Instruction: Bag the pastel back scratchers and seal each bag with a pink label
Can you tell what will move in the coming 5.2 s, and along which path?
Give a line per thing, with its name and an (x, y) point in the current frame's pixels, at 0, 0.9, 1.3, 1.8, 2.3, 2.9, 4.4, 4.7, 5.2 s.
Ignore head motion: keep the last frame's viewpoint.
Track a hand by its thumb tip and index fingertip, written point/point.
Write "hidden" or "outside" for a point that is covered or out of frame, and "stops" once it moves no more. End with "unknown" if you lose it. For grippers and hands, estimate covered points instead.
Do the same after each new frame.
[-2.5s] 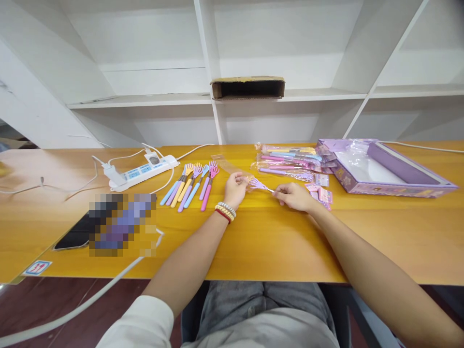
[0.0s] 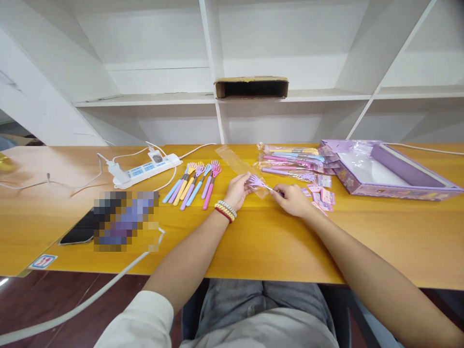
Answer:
purple back scratcher: (271, 190) (259, 183) (256, 179) (252, 184) (254, 179) (245, 184) (247, 177) stops
clear plastic bag: (241, 170) (221, 159) (232, 158) (221, 166) (238, 166) (236, 174) (245, 174) (246, 174) (249, 176)
left hand: (250, 172)/(252, 177) (238, 167)/(238, 169) (257, 178)/(254, 178) (229, 164)/(230, 168) (251, 172)/(250, 174) (243, 168)/(240, 172) (256, 174)/(255, 179) stops
right hand: (272, 192)/(274, 198) (279, 200)/(271, 192) (273, 201)/(267, 183) (274, 201)/(270, 176) (270, 201)/(268, 178) (267, 210)/(264, 182) (267, 204)/(263, 183) (268, 201)/(263, 185) (267, 204)/(262, 187)

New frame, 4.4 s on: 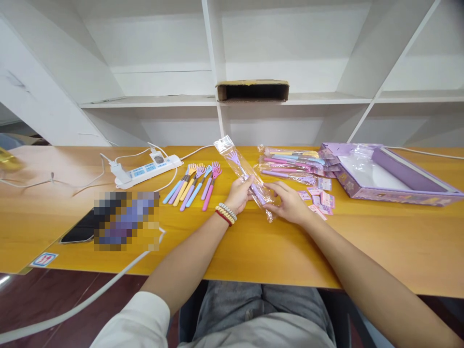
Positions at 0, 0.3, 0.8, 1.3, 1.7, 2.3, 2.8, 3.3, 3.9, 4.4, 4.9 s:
purple back scratcher: (246, 179) (246, 178) (249, 179) (250, 184) (252, 189) (253, 191) (253, 189) (255, 191) (255, 188) (256, 174) (255, 172)
clear plastic bag: (244, 176) (245, 176) (249, 178) (251, 185) (254, 191) (253, 191) (253, 189) (254, 189) (253, 186) (251, 164) (249, 164)
right hand: (266, 206)/(262, 185) (267, 203)/(262, 187) (266, 206)/(261, 189) (264, 206)/(261, 191) (267, 205)/(264, 201) (265, 214)/(260, 208) (267, 199)/(270, 204) (267, 200)/(270, 202) (269, 198)/(271, 197) (272, 192)/(272, 192) (274, 192)/(273, 192)

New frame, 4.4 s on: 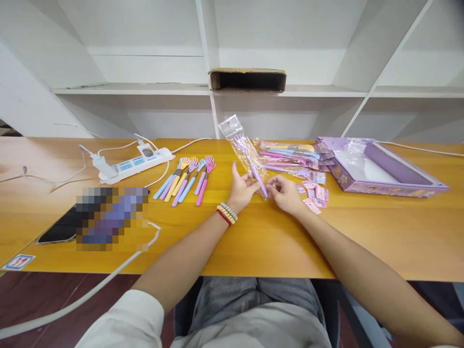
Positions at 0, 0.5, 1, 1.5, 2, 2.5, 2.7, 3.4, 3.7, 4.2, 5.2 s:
purple back scratcher: (252, 168) (250, 166) (249, 166) (258, 170) (261, 171) (261, 173) (262, 174) (262, 175) (261, 175) (251, 174) (257, 192)
clear plastic bag: (246, 158) (244, 158) (246, 161) (257, 160) (260, 162) (261, 166) (262, 167) (263, 169) (260, 168) (249, 170) (256, 188)
left hand: (263, 183)/(244, 162) (269, 193)/(260, 178) (267, 192)/(259, 177) (266, 198)/(266, 180) (265, 200)/(266, 187) (265, 199)/(265, 182) (266, 200)/(265, 184) (267, 201)/(263, 184) (268, 200)/(264, 185) (268, 196)/(262, 185) (272, 207)/(264, 198)
right hand: (268, 187)/(268, 187) (269, 186)/(268, 187) (267, 187)/(268, 177) (265, 195)/(265, 194) (269, 197)/(266, 200) (269, 198)/(266, 199) (269, 198)/(267, 201) (266, 199)/(269, 202) (267, 198)/(268, 200) (268, 188)/(270, 191) (270, 202)/(272, 205)

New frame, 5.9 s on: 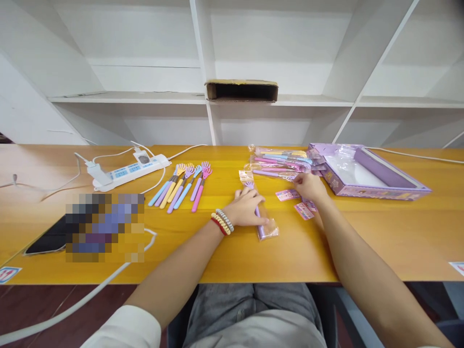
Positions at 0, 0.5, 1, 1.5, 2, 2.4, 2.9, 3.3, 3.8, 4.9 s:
purple back scratcher: (256, 210) (260, 220) (259, 223) (260, 233) (260, 238) (260, 242) stops
clear plastic bag: (257, 205) (263, 215) (263, 220) (264, 231) (265, 238) (265, 243) stops
pink label card: hidden hidden (297, 189) (302, 178) (270, 188) (267, 194) (268, 186) (269, 183) (271, 182) (267, 188)
left hand: (270, 223)/(265, 205) (274, 241)/(274, 212) (266, 207)/(265, 196) (266, 215)/(265, 195) (262, 198)/(255, 193) (261, 200)/(257, 192) (262, 201)/(253, 186) (262, 200)/(255, 186) (262, 200)/(256, 183) (257, 195)/(261, 188)
right hand: (296, 185)/(294, 184) (298, 203)/(305, 199) (296, 199)/(293, 192) (296, 183)/(298, 183) (269, 191)/(269, 192) (266, 195)/(265, 196) (267, 190)/(271, 193) (267, 187)/(273, 192) (268, 186)/(269, 190) (266, 193)/(265, 194)

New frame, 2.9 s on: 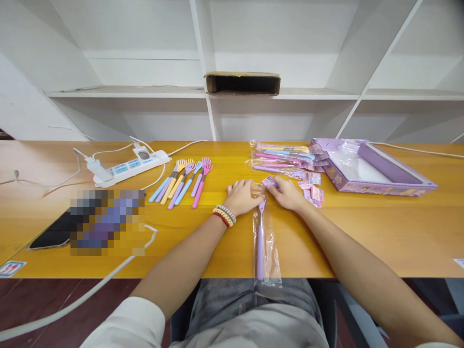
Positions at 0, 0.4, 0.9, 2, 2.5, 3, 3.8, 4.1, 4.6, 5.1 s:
left hand: (264, 197)/(254, 182) (263, 196)/(256, 182) (264, 196)/(257, 179) (259, 192)/(263, 184) (258, 189)/(262, 185) (257, 182)/(258, 183) (257, 185)/(255, 177) stops
right hand: (268, 186)/(272, 189) (269, 183)/(275, 188) (270, 182)/(271, 186) (268, 189)/(267, 191) (270, 186)/(268, 186) (268, 187)/(268, 190) (266, 187)/(262, 185) stops

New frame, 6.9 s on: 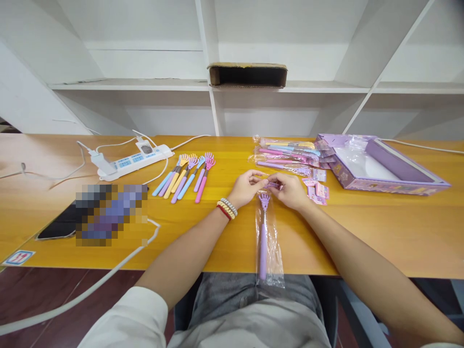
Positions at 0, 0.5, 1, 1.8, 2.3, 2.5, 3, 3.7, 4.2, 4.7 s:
right hand: (271, 187)/(267, 184) (272, 186)/(269, 167) (272, 185)/(270, 169) (275, 179)/(274, 171) (273, 181)/(272, 178) (273, 179)/(273, 176) (274, 178)/(275, 174) (274, 179)/(270, 174) (274, 178)/(271, 166) (272, 179)/(272, 171)

